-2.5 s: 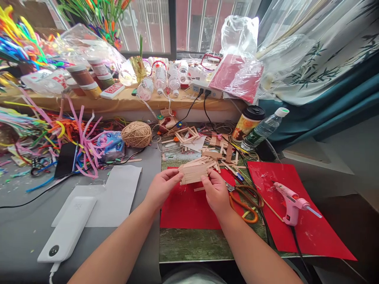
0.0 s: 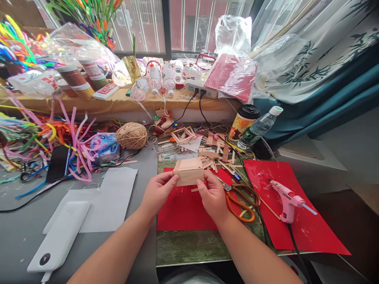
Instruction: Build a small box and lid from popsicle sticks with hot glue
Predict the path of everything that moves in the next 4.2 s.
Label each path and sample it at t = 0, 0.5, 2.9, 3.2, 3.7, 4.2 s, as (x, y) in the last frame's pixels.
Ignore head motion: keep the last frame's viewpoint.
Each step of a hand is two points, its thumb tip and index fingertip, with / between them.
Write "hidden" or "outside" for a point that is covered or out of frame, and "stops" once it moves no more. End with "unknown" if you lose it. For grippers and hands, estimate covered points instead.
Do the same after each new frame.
popsicle stick box: (189, 172) (187, 173) (179, 183) (181, 186) stops
short popsicle stick piece: (195, 190) (195, 190) (202, 188) (194, 196) (183, 198) hidden
left hand: (179, 176)/(182, 175) (176, 174)/(180, 173) (167, 169)/(169, 177) (172, 173)/(173, 180) stops
right hand: (198, 180)/(193, 175) (195, 181)/(191, 177) (206, 190)/(202, 190) (201, 193)/(194, 195) (190, 199)/(181, 195) (193, 200)/(182, 198)

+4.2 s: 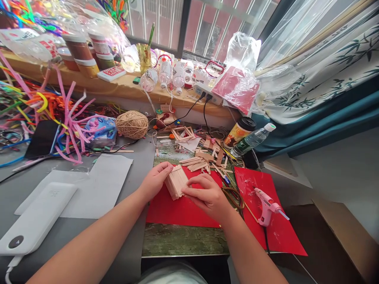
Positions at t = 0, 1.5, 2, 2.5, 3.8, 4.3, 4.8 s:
short popsicle stick piece: hidden (216, 253) (210, 213) (213, 224) (210, 224) stops
pink hot glue gun: (266, 203) (272, 203) (271, 211) (236, 211) (245, 216) (237, 212) (237, 213)
left hand: (174, 166)/(172, 174) (202, 248)/(215, 248) (213, 214)/(203, 213) (215, 241)/(218, 218) (212, 240)/(211, 215) (210, 246)/(215, 217) (209, 246)/(214, 220)
right hand: (190, 195)/(181, 191) (262, 204)/(263, 199) (252, 211)/(252, 207) (220, 217)/(218, 213) (226, 219)/(227, 215) (221, 220)/(219, 216) (220, 221)/(220, 216)

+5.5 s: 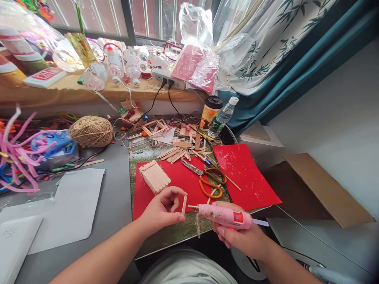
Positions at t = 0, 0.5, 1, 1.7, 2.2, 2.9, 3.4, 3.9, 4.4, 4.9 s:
pink hot glue gun: (226, 216) (219, 222) (220, 221) (219, 221) (219, 218) (220, 211) (220, 209) (221, 210) (279, 168) (265, 172)
right hand: (215, 231)/(210, 223) (212, 235)/(210, 231) (211, 234)/(207, 231) (213, 234)/(216, 231) (213, 233)/(218, 230) (211, 226)/(210, 221) (211, 221)/(205, 212) (211, 222)/(202, 204) (260, 172)/(261, 166) unknown

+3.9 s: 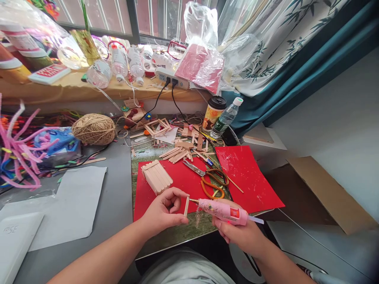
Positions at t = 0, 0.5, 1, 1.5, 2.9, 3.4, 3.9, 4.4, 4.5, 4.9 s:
popsicle stick box: (157, 177) (157, 177) (157, 177) (157, 177) (160, 184) (164, 187) stops
short popsicle stick piece: (187, 207) (185, 204) (190, 212) (190, 214) (167, 185) (168, 188) (168, 187) hidden hidden hidden
pink hot glue gun: (224, 212) (284, 171) (268, 174) (257, 177) stops
left hand: (187, 221)/(186, 199) (187, 214)/(187, 199) (192, 224)/(190, 204) (193, 230)/(189, 207) (155, 189)/(164, 180) (160, 190)/(166, 184) (162, 192)/(167, 187) (162, 193)/(166, 186) (163, 193)/(166, 186) (160, 192)/(166, 187)
right hand: (214, 224)/(205, 205) (264, 174)/(265, 168) unknown

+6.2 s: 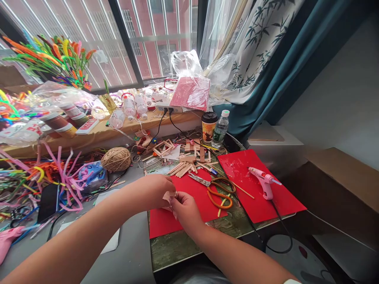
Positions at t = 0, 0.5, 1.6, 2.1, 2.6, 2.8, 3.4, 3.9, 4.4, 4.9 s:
popsicle stick box: (169, 199) (168, 199) (169, 175) (164, 180) (165, 179) (166, 180) stops
left hand: (169, 204)/(172, 201) (171, 205)/(172, 203) (154, 173)/(154, 165) (158, 178)/(159, 173) (158, 179)/(159, 174) (159, 180)/(159, 175) (159, 181)/(157, 174) (158, 180)/(157, 175) stops
right hand: (169, 195)/(171, 203) (173, 192)/(174, 204) (174, 183)/(174, 183) (168, 189)/(170, 191) (171, 185)/(172, 191) (175, 182)/(175, 190) (175, 183)/(176, 193) (167, 192)/(169, 193) (167, 191)/(169, 192) (174, 187)/(173, 195)

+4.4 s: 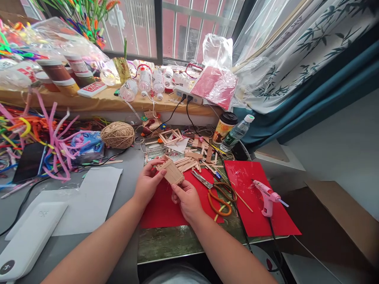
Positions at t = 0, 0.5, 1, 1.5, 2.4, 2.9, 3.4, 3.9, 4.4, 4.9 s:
popsicle stick box: (172, 172) (171, 174) (162, 171) (162, 172) (164, 173) (162, 171) (164, 169) (175, 167) stops
left hand: (165, 170)/(163, 164) (163, 170)/(163, 166) (157, 165)/(157, 159) unknown
right hand: (173, 184)/(173, 185) (181, 182)/(177, 190) (180, 181)/(179, 182) (174, 187)/(174, 186) (180, 182)/(180, 182) (182, 181)/(182, 184) (177, 182)/(178, 180) (178, 182)/(177, 182) (176, 184)/(175, 182) (181, 183)/(178, 185)

